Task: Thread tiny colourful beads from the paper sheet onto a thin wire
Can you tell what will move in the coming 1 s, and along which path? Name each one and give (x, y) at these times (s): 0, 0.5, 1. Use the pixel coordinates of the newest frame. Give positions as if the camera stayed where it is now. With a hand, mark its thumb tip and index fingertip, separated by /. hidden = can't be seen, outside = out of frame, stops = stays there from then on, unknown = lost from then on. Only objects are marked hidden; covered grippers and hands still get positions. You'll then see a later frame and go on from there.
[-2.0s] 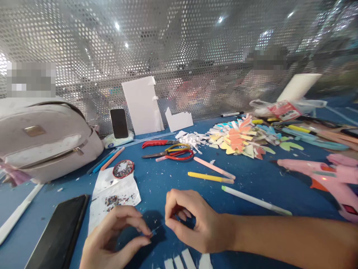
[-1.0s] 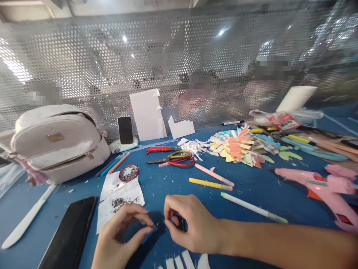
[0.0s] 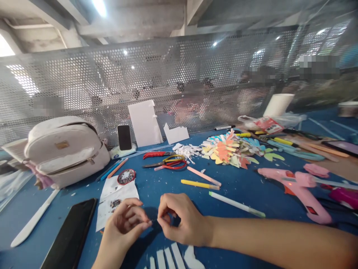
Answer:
left hand: (148, 218)/(140, 204) (150, 223)/(145, 211) (148, 219)/(143, 213)

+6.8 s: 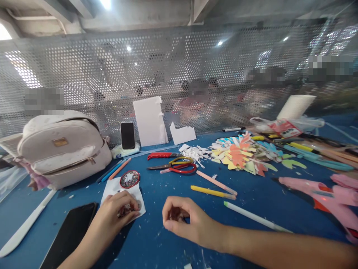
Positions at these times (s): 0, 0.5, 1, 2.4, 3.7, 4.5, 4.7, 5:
left hand: (139, 207)/(138, 212) (137, 204)/(137, 212) (142, 207)/(142, 216) (133, 209)/(135, 214) (159, 227)/(149, 211) stops
right hand: (165, 224)/(168, 224) (165, 227)/(167, 227) (166, 229)/(168, 229) (166, 229)/(168, 229) (175, 217)/(179, 220) (169, 219)/(174, 222) stops

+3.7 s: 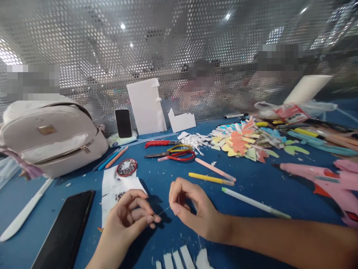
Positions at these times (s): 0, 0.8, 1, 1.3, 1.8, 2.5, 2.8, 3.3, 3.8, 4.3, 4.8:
thin beading wire: (163, 211) (160, 213) (159, 212) (160, 212) (160, 211) (159, 211) (160, 210) (159, 210) (159, 212) (159, 216) (157, 221)
left hand: (156, 213)/(145, 198) (156, 215)/(146, 198) (156, 215)/(146, 198) (156, 215)/(146, 198) (156, 215)/(146, 198) (155, 215)/(146, 198) (153, 211)/(142, 196) (151, 208)/(138, 196) (151, 211)/(140, 197) (154, 214)/(142, 198) (158, 219)/(147, 203)
right hand: (172, 204)/(177, 207) (166, 206)/(170, 209) (166, 206)/(170, 208) (166, 206)/(169, 208) (166, 206)/(170, 207) (165, 206)/(169, 207) (167, 207)/(171, 206) (170, 210)/(171, 210) (170, 210)/(172, 209) (166, 214)/(167, 215) (161, 222)/(158, 221)

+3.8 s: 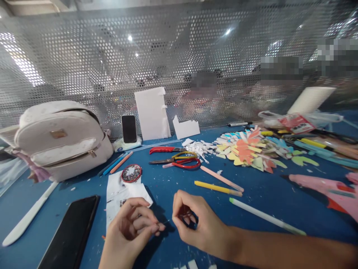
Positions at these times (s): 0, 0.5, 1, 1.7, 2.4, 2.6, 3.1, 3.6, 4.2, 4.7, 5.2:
thin beading wire: (167, 222) (166, 226) (164, 232) (164, 236) (163, 228) (163, 228) (165, 228) (167, 230) (167, 229) (168, 230) (169, 233)
left hand: (159, 221)/(146, 205) (161, 225)/(149, 206) (166, 230)/(153, 212) (167, 231)/(155, 217) (162, 228)/(152, 217) (158, 229)/(151, 213) (156, 229)/(148, 209) (157, 230)/(147, 209) (160, 229)/(147, 208) stops
right hand: (177, 220)/(179, 220) (173, 225)/(174, 226) (168, 233)/(165, 232) (167, 237)/(165, 237) (169, 224)/(165, 225) (170, 224)/(166, 228) (177, 224)/(180, 225) (179, 229)/(180, 229) (179, 228)/(180, 228) (179, 230)/(180, 232) (181, 234)/(185, 238)

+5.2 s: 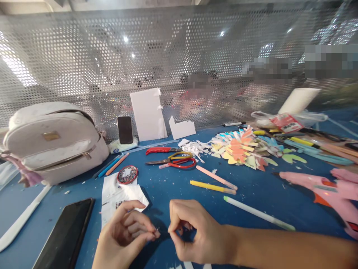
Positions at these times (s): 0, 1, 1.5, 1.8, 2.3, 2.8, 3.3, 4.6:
thin beading wire: (164, 232) (164, 239) (164, 236) (165, 237) (161, 241) (161, 244) (160, 233) (159, 231)
left hand: (154, 228)/(142, 208) (155, 230)/(143, 207) (156, 230)/(143, 208) (158, 233)/(146, 212) (161, 235)/(149, 209) (165, 240)/(151, 209) (161, 233)/(150, 209) (154, 226)/(149, 209)
right hand: (176, 233)/(179, 236) (175, 237)/(178, 238) (175, 234)/(176, 234) (175, 236)/(176, 237) (165, 241)/(164, 240) (163, 247)/(161, 244) (165, 232)/(165, 229) (161, 232)/(166, 231)

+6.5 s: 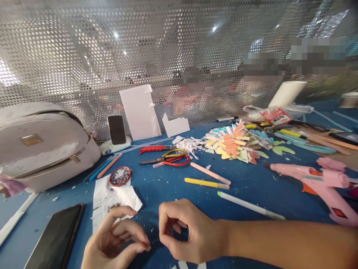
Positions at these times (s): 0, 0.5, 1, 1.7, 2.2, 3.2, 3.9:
thin beading wire: (155, 241) (155, 239) (154, 248) (153, 242) (153, 192) (155, 198) (145, 207)
right hand: (166, 241)/(169, 240) (165, 240)/(168, 237) (158, 248)/(160, 246) (160, 198)/(145, 213) (166, 184)/(145, 193) (157, 195)/(161, 198) (152, 202)/(158, 204)

